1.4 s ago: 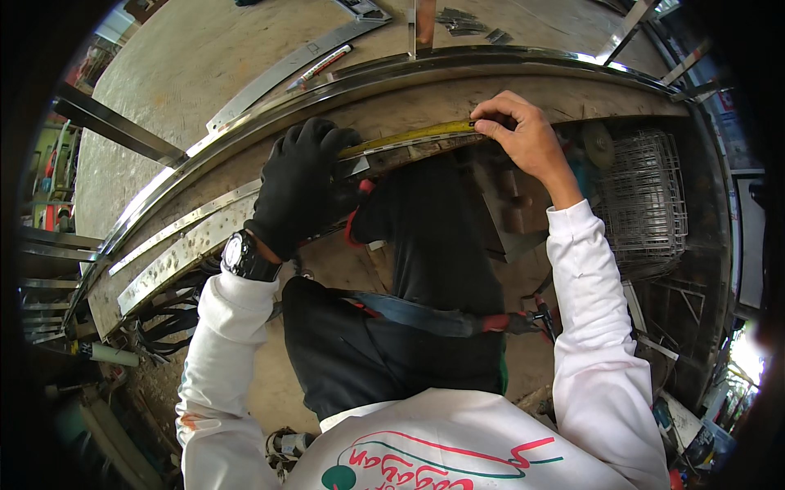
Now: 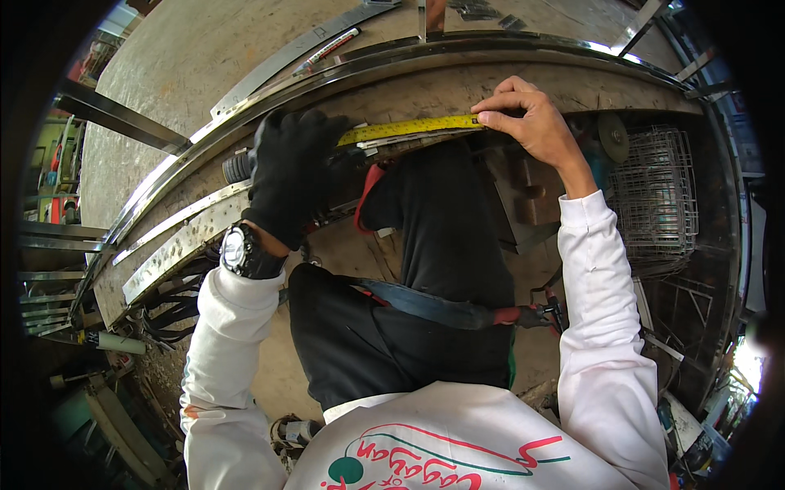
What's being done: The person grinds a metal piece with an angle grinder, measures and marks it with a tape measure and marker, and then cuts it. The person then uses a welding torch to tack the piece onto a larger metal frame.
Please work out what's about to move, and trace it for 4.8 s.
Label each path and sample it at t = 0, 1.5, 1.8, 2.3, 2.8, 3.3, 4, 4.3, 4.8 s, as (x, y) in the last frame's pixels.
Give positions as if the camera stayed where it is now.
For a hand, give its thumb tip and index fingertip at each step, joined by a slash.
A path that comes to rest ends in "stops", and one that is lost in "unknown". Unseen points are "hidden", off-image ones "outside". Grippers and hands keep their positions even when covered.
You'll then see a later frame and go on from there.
yellow and black tape measure: (356, 135) (376, 142) (369, 144) (434, 132) (371, 136) (363, 136) (353, 134) stops
white long-nib marker: (326, 50) (326, 50) (326, 50) (353, 31) (381, 13) (525, 76) (544, 99) (527, 124) (505, 128)
translucent blue marker cap: (302, 69) (302, 69) (302, 69) (331, 39) (368, 8) (505, 69) (507, 67) (516, 71) (516, 71)
long narrow perforated metal strip: (227, 192) (237, 191) (201, 190) (186, 196) (173, 202) (221, 189) (238, 178) (247, 171) (255, 171)
left hand: (351, 155)/(343, 125) (361, 156)/(360, 143) (357, 158)/(355, 149) (336, 153)/(337, 125) (352, 149)/(345, 140) (356, 153)/(357, 139) stops
right hand: (483, 119)/(479, 109) (461, 140)/(461, 121) (439, 112)/(438, 95) (298, 80)/(300, 74) (382, 21)/(383, 33) (519, 88)/(518, 65) (533, 90)/(504, 85) (493, 124)/(489, 107) (470, 136)/(470, 126)

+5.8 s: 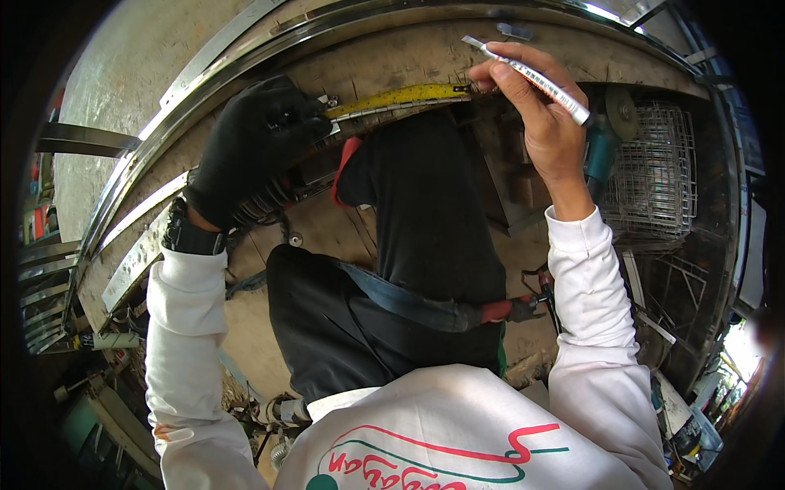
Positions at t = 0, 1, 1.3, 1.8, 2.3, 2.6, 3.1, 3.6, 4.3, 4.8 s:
yellow and black tape measure: (309, 113) (248, 179) (240, 168) (279, 233) (235, 148) (215, 98) (195, 32) stops
white long-nib marker: (535, 81) (491, 30) (516, 56) (535, 198) (635, 296) (618, 313) (621, 299) (349, 10) outside outside
steel try square: (221, 43) (221, 43) (221, 43) (221, 43) (221, 43) (221, 43) (221, 43) (221, 43) (247, 39) (262, 29)
long narrow perforated metal strip: (166, 192) (218, 167) (218, 167) (218, 167) (218, 167) (218, 167) (211, 172) (185, 191) (154, 202) (172, 194)
left hand: (317, 131)/(311, 119) (265, 193)/(221, 143) (252, 171)/(219, 138) (289, 243)/(288, 199) outside/(191, 4) (225, 9)/(184, 20) (373, 119)/(367, 79) (375, 126)/(361, 95) (391, 116)/(384, 93) (390, 101)/(384, 90)
right hand: (494, 73)/(488, 52) (456, 26)/(442, 8) (472, 41)/(458, 18) (490, 189)/(488, 153) (612, 281)/(616, 245) (601, 299)/(602, 267) (608, 282)/(605, 246) (302, 14)/(296, 3) (303, 14)/outside (331, 3)/outside

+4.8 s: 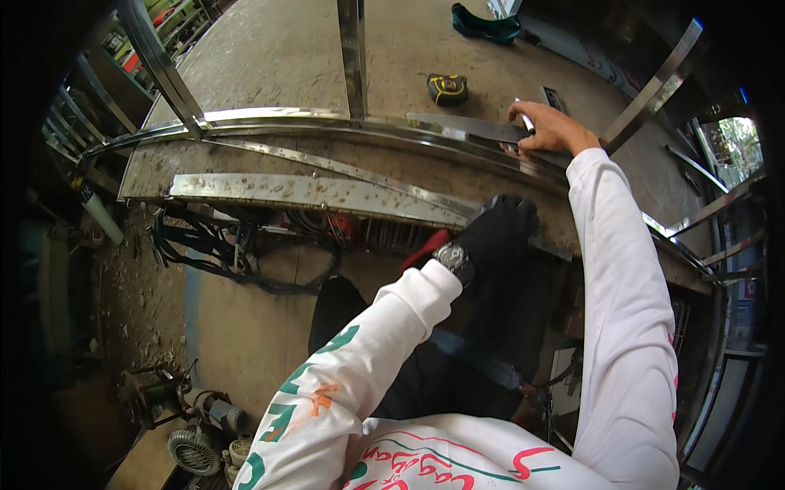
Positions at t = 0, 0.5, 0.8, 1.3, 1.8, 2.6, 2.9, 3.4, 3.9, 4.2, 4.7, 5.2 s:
white long-nib marker: (525, 118) (531, 81) (515, 129) (442, 295) (519, 344) (573, 274) (582, 317) (572, 379) (580, 389) (578, 388) (587, 385) (577, 390)
steel try square: (485, 129) (486, 72) (558, 132) (353, 220) (500, 309) (522, 243) (539, 241) (525, 303) (562, 319) (564, 314) (568, 313) (563, 323)
long narrow perforated metal strip: (374, 178) (385, 180) (409, 197) (409, 197) (409, 197) (415, 189) (441, 232) (471, 302) (495, 314) (486, 307) stops
left hand: (527, 233)/(527, 224) (524, 245)/(529, 231) (509, 257)/(509, 220) (299, 346)/(311, 322) (371, 323)/(349, 276) (466, 330)/(488, 300) (486, 328)/(512, 283) (465, 388)/(504, 361) (501, 388)/(539, 364) (509, 379)/(548, 353) (510, 374)/(554, 349) (511, 382)/(549, 357)
right hand: (525, 146)/(515, 117) (515, 107)/(505, 82) (559, 72)/(527, 54) (390, 297)/(372, 286) (494, 322)/(483, 316) (558, 250)/(567, 256) (566, 296)/(578, 297) (558, 363)/(568, 361) (569, 373)/(576, 369) (570, 369)/(575, 365) (580, 365)/(584, 363) (572, 369)/(577, 365)

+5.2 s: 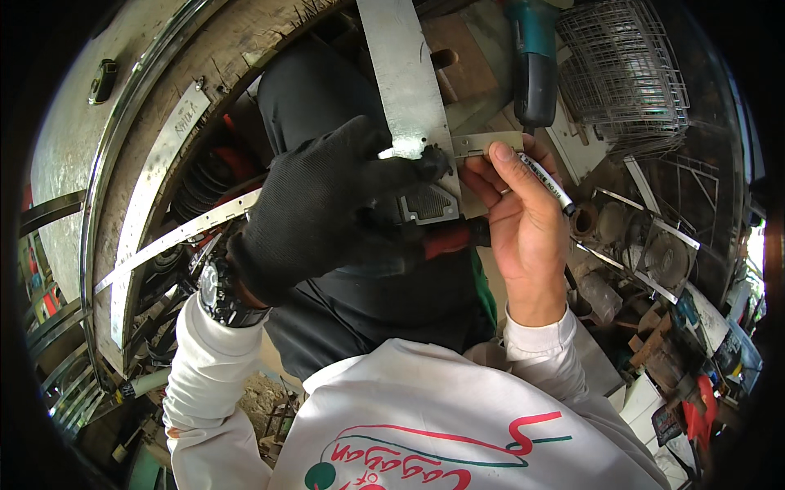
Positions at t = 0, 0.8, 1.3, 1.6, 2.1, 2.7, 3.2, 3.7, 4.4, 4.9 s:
white long-nib marker: (543, 179) (553, 180) (548, 183) (548, 162) (491, 198) (491, 243) (486, 216) (504, 237) (529, 151) (549, 158)
steel try square: (411, 98) (414, 100) (409, 99) (405, 100) (397, 103) (396, 105) (396, 104) (395, 106) (391, 94) (95, 216)
long narrow perforated metal strip: (239, 207) (236, 206) (234, 208) (234, 207) (236, 206) (237, 207) (234, 208) (239, 206) (215, 211) (195, 194)
left hand: (400, 248)/(427, 168) (398, 248)/(430, 163) (399, 248)/(420, 169) (399, 249)/(417, 172) (397, 244)/(407, 168) (393, 236)/(406, 169) (389, 232)/(402, 167) (391, 241)/(403, 168) (361, 219)/(393, 150) (143, 376)/(133, 337)
right hand: (499, 154)/(515, 135) (504, 150)/(516, 132) (500, 155)/(514, 137) (582, 162)/(533, 136) (478, 214)/(491, 170) (480, 251)/(481, 213) (475, 228)/(480, 189) (498, 238)/(498, 206) (496, 142)/(516, 125) (539, 150)/(540, 132)

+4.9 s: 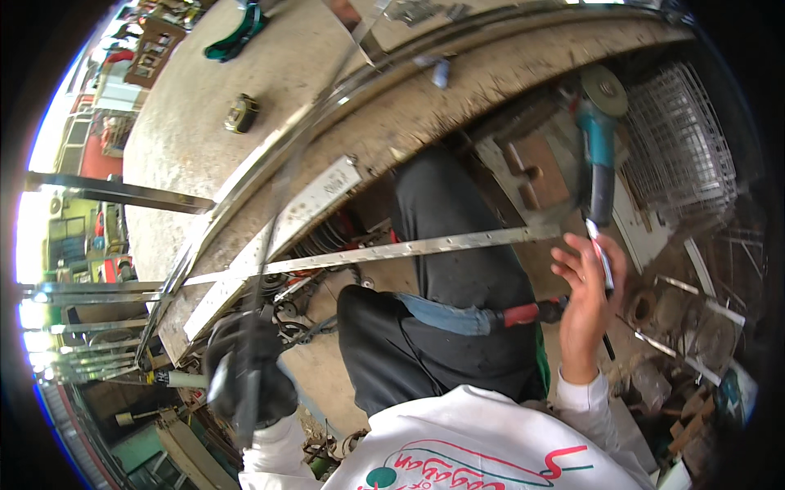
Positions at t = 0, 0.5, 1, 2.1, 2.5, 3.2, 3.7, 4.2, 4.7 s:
white long-nib marker: (600, 254) (529, 76) (483, 46) (379, 87) (243, 68) (329, 83) stops
steel try square: (272, 233) (285, 92) (300, 34) (317, 61) stops
long narrow perforated metal strip: (374, 254) (374, 254) (374, 254) (374, 254) (374, 254) (468, 192) (494, 173) (503, 180) (503, 180)
teal angle grinder: (599, 137) (599, 137) (599, 137) (599, 137) (599, 137) (599, 137) (629, 195) (745, 271) (707, 273)
left hand: (272, 358)/(265, 329) (263, 103)/(246, 77) (309, 72)/(303, 51) (378, 128)/(376, 115) (259, 103)/(257, 89) (418, 221)/(416, 192) (475, 182)/(476, 160) (708, 355)/(718, 304) (666, 351)/(664, 320)
right hand: (592, 248)/(596, 233) (524, 67)/(506, 71) (471, 29)/(465, 49) (351, 101)/(373, 103) (457, 274)/(456, 241) (607, 165)/(618, 161) (629, 212)/(622, 200) (765, 280)/(734, 215) (733, 273)/(695, 237)

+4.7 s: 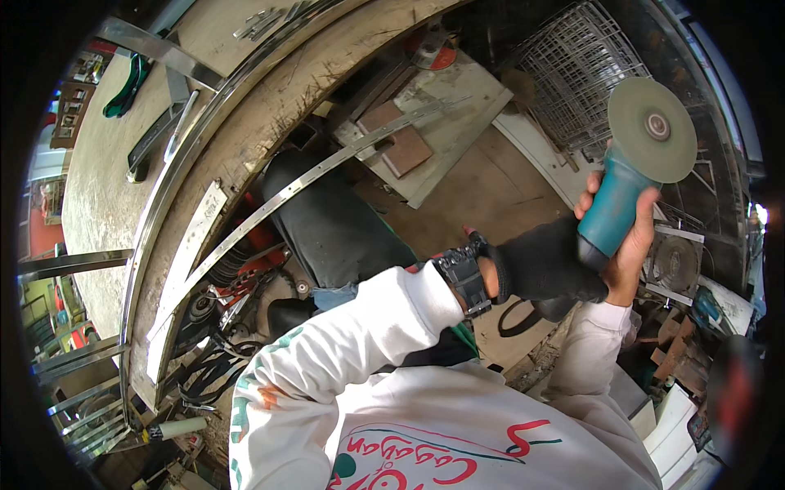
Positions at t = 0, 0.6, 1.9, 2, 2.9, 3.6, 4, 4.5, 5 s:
long narrow perforated metal strip: (300, 184) (374, 156) (404, 150) (404, 149) (404, 150) (403, 151) (233, 265) (260, 269) (268, 262)
teal angle grinder: (619, 196) (549, 196) (501, 176) (500, 174) (498, 174) (498, 178) (499, 173) (496, 171) (491, 169)
left hand: (589, 293)/(584, 258) (373, 169)/(367, 162) (391, 166)/(382, 183) (392, 164)/(383, 180) (391, 167)/(377, 179) (390, 168)/(378, 182) (390, 175)/(394, 176) (435, 144)/(430, 143) (399, 176)/(404, 171)
right hand: (659, 190)/(600, 160) (533, 197)/(542, 169) (487, 208)/(502, 152) (488, 207)/(502, 151) (490, 206)/(500, 150) (490, 209)/(500, 153) (495, 204)/(511, 153) (500, 174)/(512, 126) (501, 195)/(508, 146)

